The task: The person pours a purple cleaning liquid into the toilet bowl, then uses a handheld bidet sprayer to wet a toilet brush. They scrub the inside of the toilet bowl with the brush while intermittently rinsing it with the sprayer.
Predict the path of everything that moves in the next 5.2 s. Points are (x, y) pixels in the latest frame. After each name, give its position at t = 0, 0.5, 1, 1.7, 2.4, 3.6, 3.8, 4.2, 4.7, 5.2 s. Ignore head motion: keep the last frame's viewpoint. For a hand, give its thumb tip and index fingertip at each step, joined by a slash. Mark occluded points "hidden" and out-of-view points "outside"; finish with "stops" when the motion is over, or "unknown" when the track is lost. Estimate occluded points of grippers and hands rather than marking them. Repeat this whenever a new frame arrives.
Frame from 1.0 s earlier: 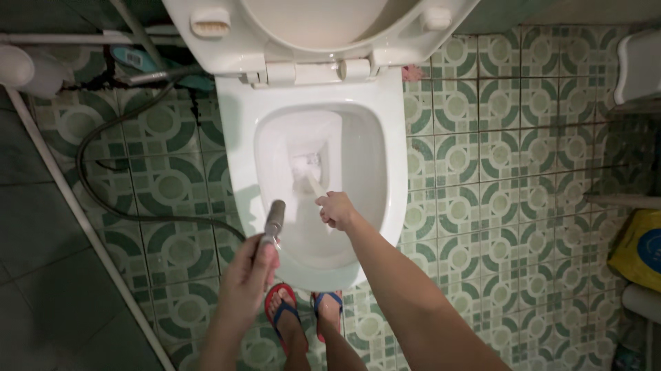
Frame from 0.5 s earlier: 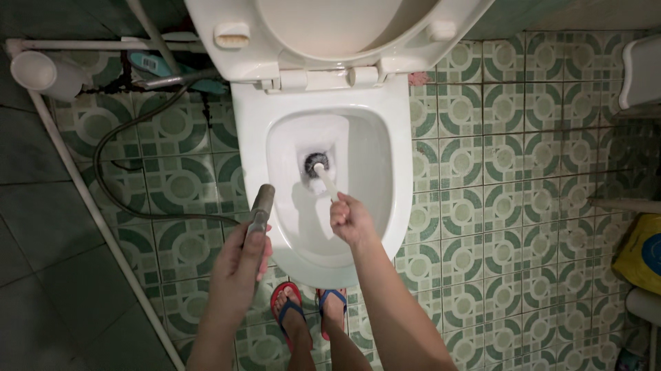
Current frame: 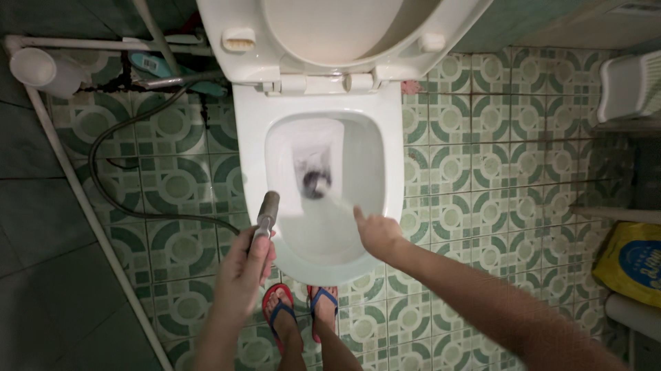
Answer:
white toilet brush with black bristles: (335, 199) (363, 173) (374, 167) (386, 170) (388, 169) (384, 171) (386, 173) (385, 177) (378, 185) (384, 197)
metal handheld bidet sprayer: (266, 218) (287, 228) (354, 223) (359, 226) (353, 176) (252, 250) (291, 319) (381, 331) (358, 343) (336, 312)
left hand: (264, 239)/(275, 236) (282, 246)/(292, 244) (353, 238)/(351, 243) (355, 241)/(351, 247) (353, 190)/(346, 203) (248, 280)/(249, 279) (288, 348)/(283, 332) (374, 349)/(366, 330) (352, 357)/(346, 337) (328, 340)/(333, 332)
right hand: (365, 222)/(357, 203) (404, 210)/(389, 183) (416, 204)/(401, 176) (411, 202)/(411, 192) (412, 202)/(411, 192) (408, 205)/(410, 198) (410, 205)/(410, 199) (409, 207)/(408, 203) (409, 206)/(410, 195) (422, 214)/(406, 194)

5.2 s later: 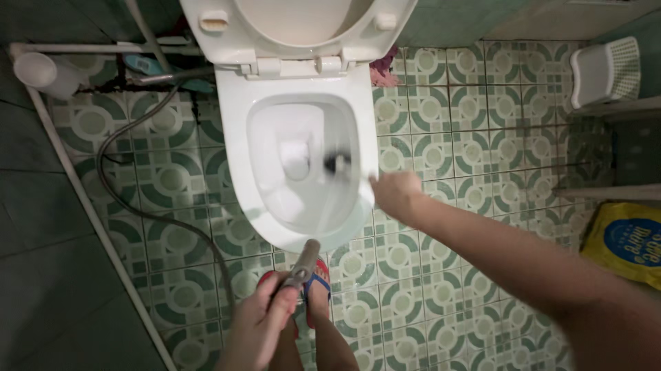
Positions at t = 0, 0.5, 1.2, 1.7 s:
white toilet brush with black bristles: (352, 173) (354, 169) (349, 129) (291, 159)
metal handheld bidet sprayer: (302, 270) (296, 260) (300, 272) (249, 269)
left hand: (292, 292)/(299, 289) (288, 281)/(298, 271) (290, 292)/(298, 287) (242, 294)/(237, 278)
right hand: (388, 187)/(373, 170) (384, 176)/(381, 175) (379, 156)/(380, 156) (315, 187)/(316, 176)

